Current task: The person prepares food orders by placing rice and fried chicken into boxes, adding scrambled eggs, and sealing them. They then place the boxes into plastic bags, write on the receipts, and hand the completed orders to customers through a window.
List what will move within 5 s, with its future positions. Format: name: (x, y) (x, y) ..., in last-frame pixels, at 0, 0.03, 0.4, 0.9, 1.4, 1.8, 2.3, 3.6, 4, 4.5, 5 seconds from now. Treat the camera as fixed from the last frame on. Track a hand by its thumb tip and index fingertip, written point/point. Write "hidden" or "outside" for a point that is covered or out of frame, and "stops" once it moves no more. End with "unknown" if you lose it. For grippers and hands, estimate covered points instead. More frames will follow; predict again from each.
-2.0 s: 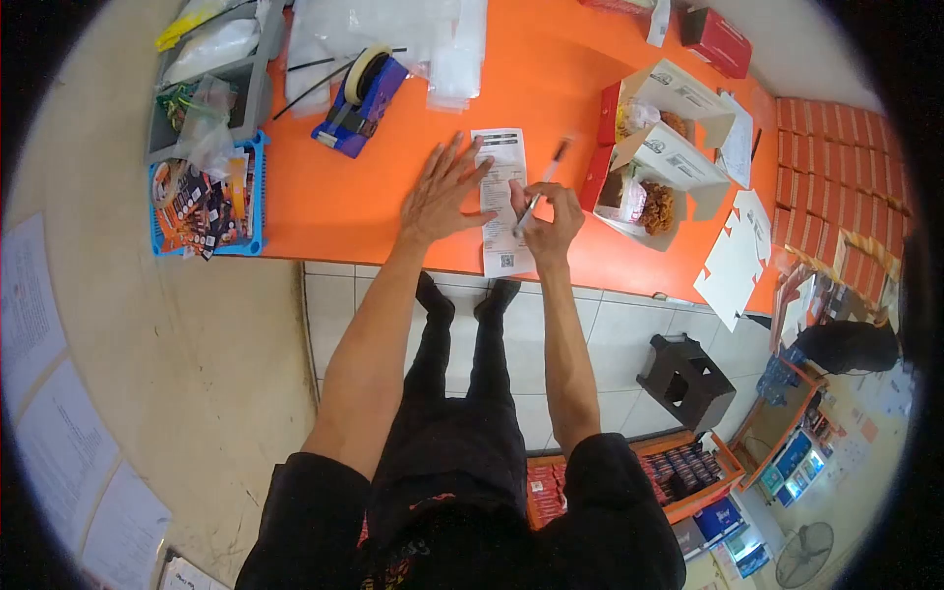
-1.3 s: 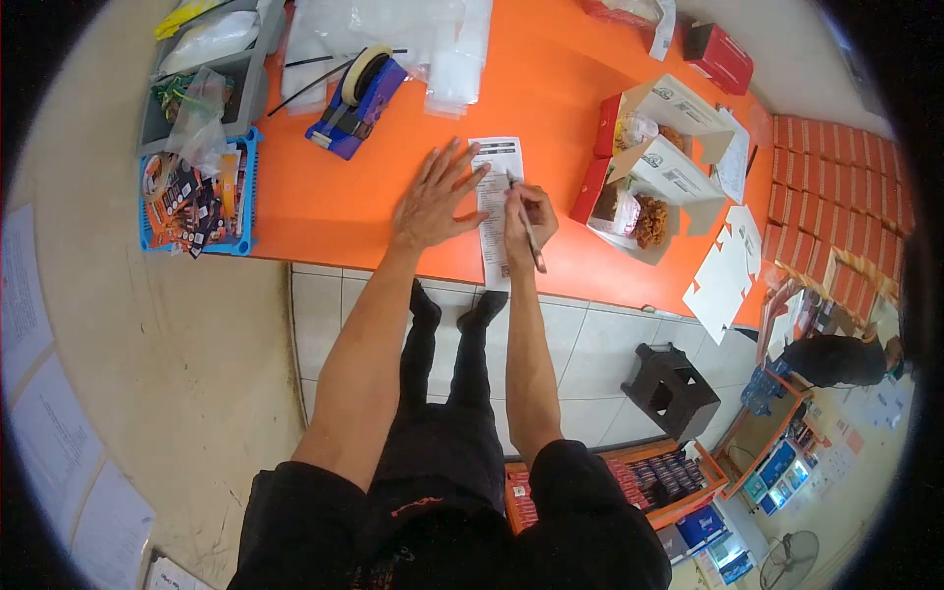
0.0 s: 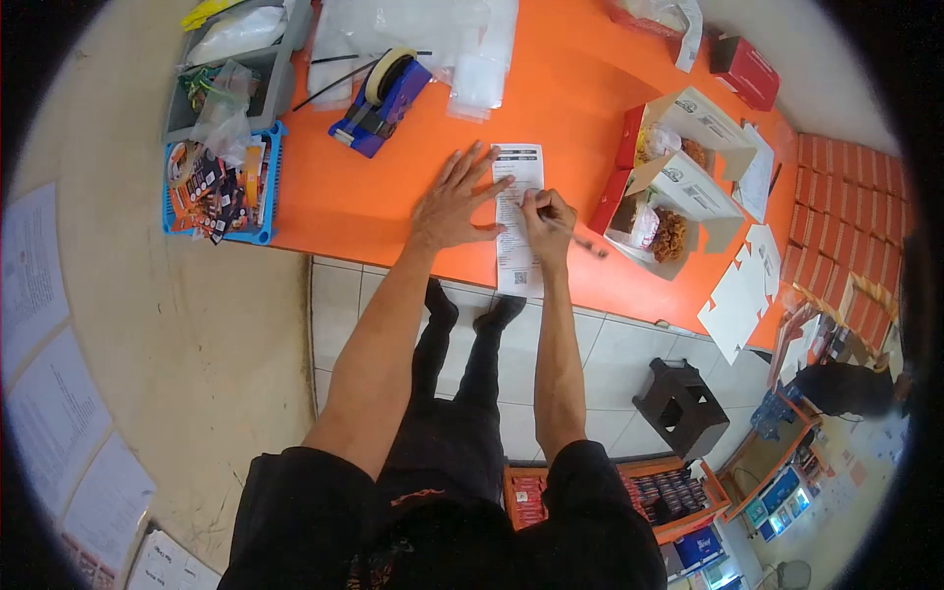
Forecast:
pen with black cap: (571, 236) (574, 235) (575, 241) (585, 242) (578, 245) (696, 216) (681, 261) (549, 253) (575, 252) (676, 247) (585, 280)
long white receipt: (518, 220) (517, 219) (514, 220) (516, 221) (519, 220) (521, 218) (524, 216) (507, 203) (510, 205) stops
right hand: (527, 186)/(534, 204) (528, 188)/(536, 206) (540, 189)/(541, 209) (545, 195)/(547, 218) (545, 199)/(546, 216) (703, 183)/(713, 184) (699, 207)/(707, 216) (519, 201)/(523, 218) (536, 203)/(539, 222) (701, 198)/(686, 196) (576, 202)/(584, 205)

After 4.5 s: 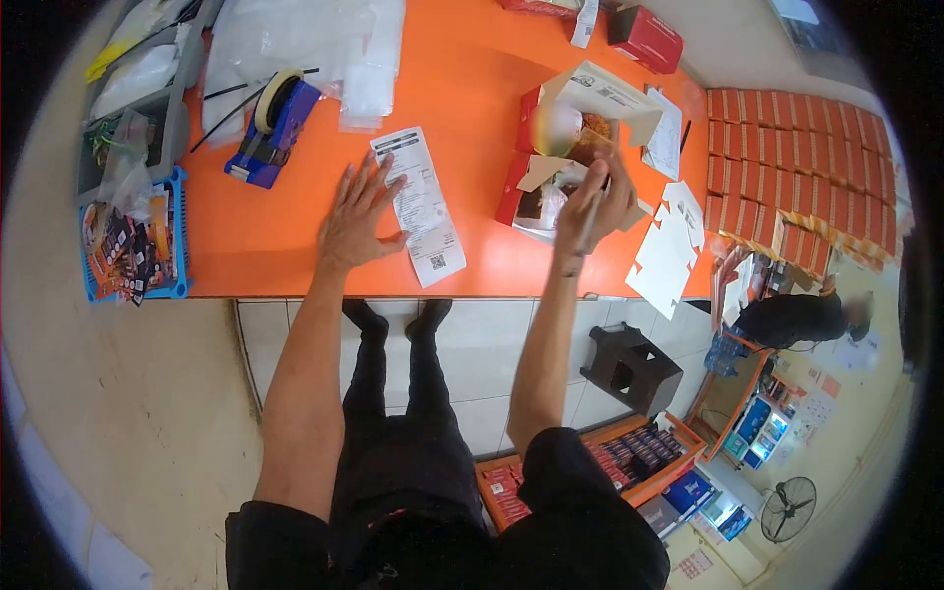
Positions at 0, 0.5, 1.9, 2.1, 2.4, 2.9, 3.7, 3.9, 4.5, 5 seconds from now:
pen with black cap: (588, 221) (500, 272) (489, 253) (457, 216) (422, 226) stops
long white receipt: (419, 206) (419, 206) hidden (417, 201) (414, 188) (409, 169) stops
meal box with rice and fried chicken: (549, 202) (549, 202) (549, 202) (549, 202) (564, 210) (604, 287) (579, 253) (585, 249) (571, 250) (576, 270)
right hand: (605, 169)/(591, 169) (476, 196)/(485, 198) (454, 211)/(458, 226) (461, 209)/(469, 200) (615, 204)/(628, 183) (645, 337)/(665, 290) (629, 267)/(634, 240) (650, 295)/(655, 271) (634, 265)/(637, 246) (655, 248)/(632, 235)

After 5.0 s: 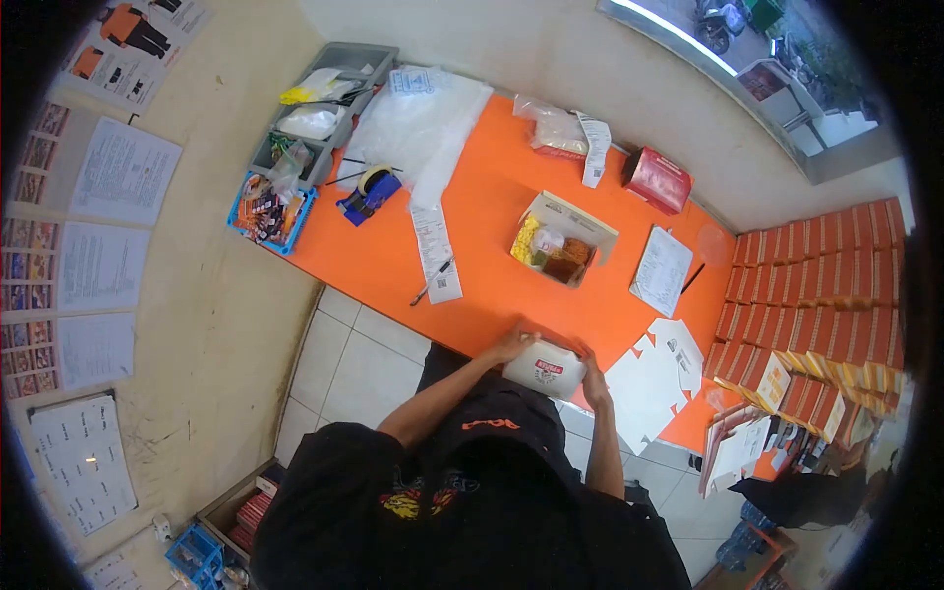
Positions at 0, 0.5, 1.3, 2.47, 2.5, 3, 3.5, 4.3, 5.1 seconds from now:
meal box with rice and fried chicken: (544, 369) (577, 353) stops
meal box with rice, chicken and scrambled eggs: (558, 245) (560, 251) (523, 263) (582, 356) stops
clear plastic bag: hidden hidden hidden hidden hidden (391, 117) (368, 150) (473, 305) (518, 334)
left hand: (537, 329)/(531, 320) (551, 215)/(555, 206) (495, 247)/(481, 232) (369, 133)/(379, 117) (371, 128)/(379, 113) (375, 79)/(368, 84) (341, 172)/(338, 190) (414, 225)/(436, 248) (509, 343)/(500, 340)
right hand: (586, 348)/(580, 339) (615, 356)/(622, 359) (543, 268)/(560, 259) (614, 351)/(619, 363) (610, 342)/(617, 355) (410, 121)/(416, 113) (352, 161)/(354, 154) (575, 360)/(577, 383) (511, 375)/(523, 376)

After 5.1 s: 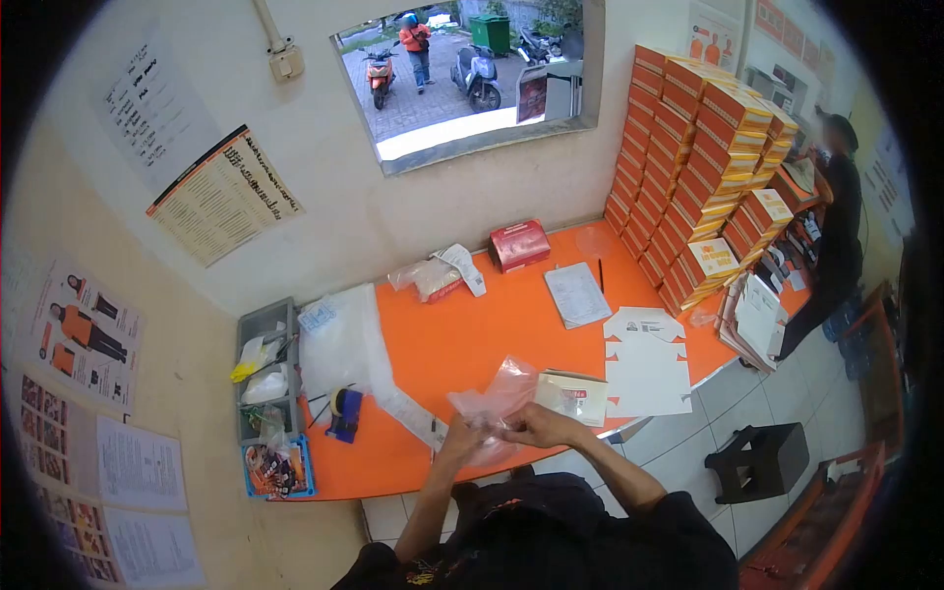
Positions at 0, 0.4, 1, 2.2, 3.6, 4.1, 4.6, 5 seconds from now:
long white receipt: (413, 417) (413, 417) (413, 417) (413, 417) (413, 417) (413, 417) (421, 362) (450, 379)
meal box with rice and fried chicken: (571, 403) (571, 403) (571, 403) (571, 403) (487, 434) (481, 429) (481, 434) (501, 428)
meal box with rice, chicken and scrambled eggs: (571, 398) (571, 398) (564, 398) (483, 369) hidden hidden hidden hidden
clear plastic bag: (493, 407) (486, 414) (411, 362) (486, 388) (481, 408) (446, 423) (445, 429) (478, 421)
left hand: (495, 418)/(489, 422) (464, 392)/(451, 373) (363, 318)/(361, 304) (486, 419)/(482, 411) (423, 393)/(414, 373) (418, 434)/(424, 424) (408, 454)/(413, 447) (415, 407)/(415, 387)
right hand: (508, 431)/(520, 427) (519, 388)/(531, 386) (553, 421)/(538, 369) (455, 367)/(462, 342) (481, 436)/(467, 392) (419, 381)/(428, 372) (409, 338)/(411, 333) (469, 435)/(471, 429)

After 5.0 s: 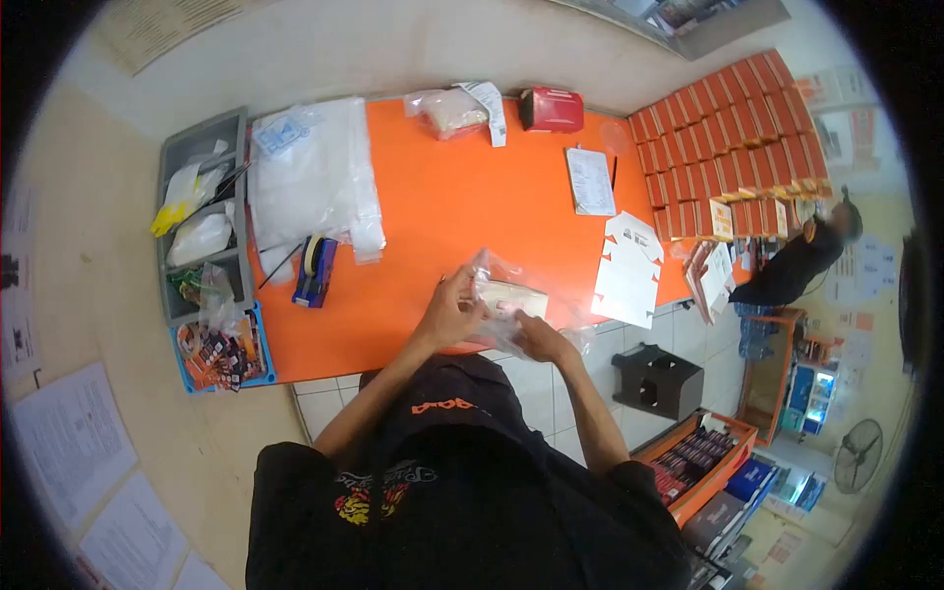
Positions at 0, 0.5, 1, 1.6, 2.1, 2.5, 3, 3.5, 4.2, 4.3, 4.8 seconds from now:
long white receipt: (470, 245) (504, 278) (503, 314) (511, 299) stops
meal box with rice and fried chicken: (510, 308) (485, 307) (504, 311) (490, 300) stops
clear plastic bag: (519, 310) (497, 309) (504, 311) (505, 297) stops
left hand: (482, 300)/(484, 273) (511, 322)/(523, 302) (508, 314)/(499, 301) (275, 327)/(282, 309) (241, 358)/(202, 341) (226, 366)/(208, 342) (216, 365)/(211, 344) (216, 363)/(213, 343) (252, 339)/(238, 323) (271, 325)/(257, 310) (387, 333)/(384, 338)
right hand: (510, 327)/(510, 318) (522, 303)/(537, 279) (553, 342)/(568, 316) (383, 265)/(385, 243) (247, 334)/(239, 329) (238, 334)/(235, 333) (235, 350)/(233, 338) (236, 360)/(225, 332) (341, 313)/(341, 305) (433, 287)/(431, 278) (585, 303)/(590, 297)

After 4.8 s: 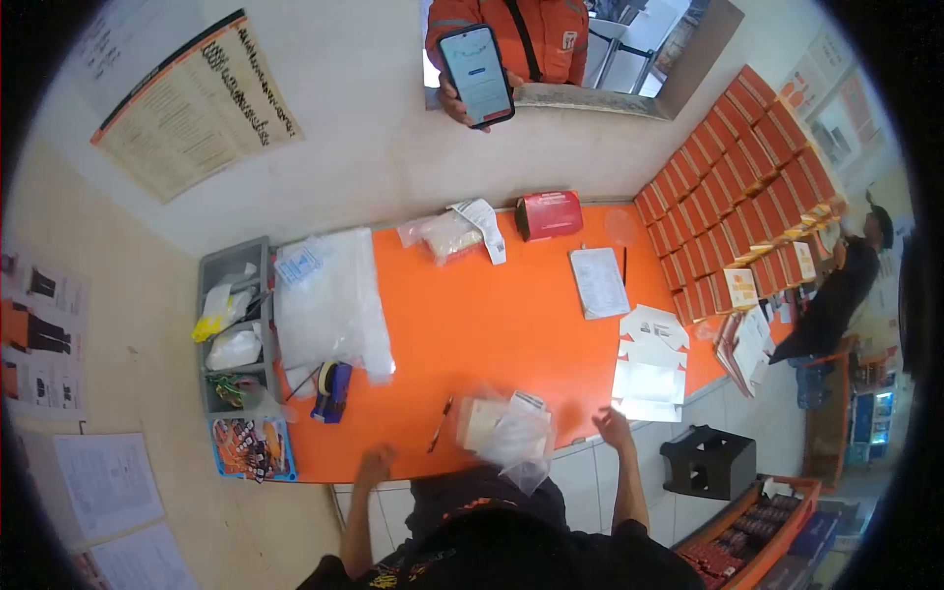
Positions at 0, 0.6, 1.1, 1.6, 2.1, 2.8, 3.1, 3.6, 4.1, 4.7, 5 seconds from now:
red and cream meal box in a tied bag with receipt: (453, 233) (453, 233) (451, 235) (451, 231) (449, 226) (541, 123) (542, 62) (531, 75) (491, 62) hidden hidden
left hand: (391, 450)/(390, 453) (428, 495)/(426, 505) (418, 500)/(414, 505) (420, 492)/(420, 495) (411, 240)/(420, 216) (512, 137)/(526, 127) (533, 93)/(533, 91) (403, 430)/(416, 449) (230, 434)/(217, 431) (229, 465)/(221, 466) (238, 467)/(233, 465)
right hand: (593, 412)/(599, 405) (551, 218)/(553, 210) (456, 249)/(470, 218) (448, 236)/(448, 215) (497, 172)/(479, 160) (590, 51)/(570, 62) (574, 17)/(559, 25) (566, 43)/(559, 52) (566, 227)/(568, 213) (229, 461)/(215, 448) (218, 453)/(211, 444)

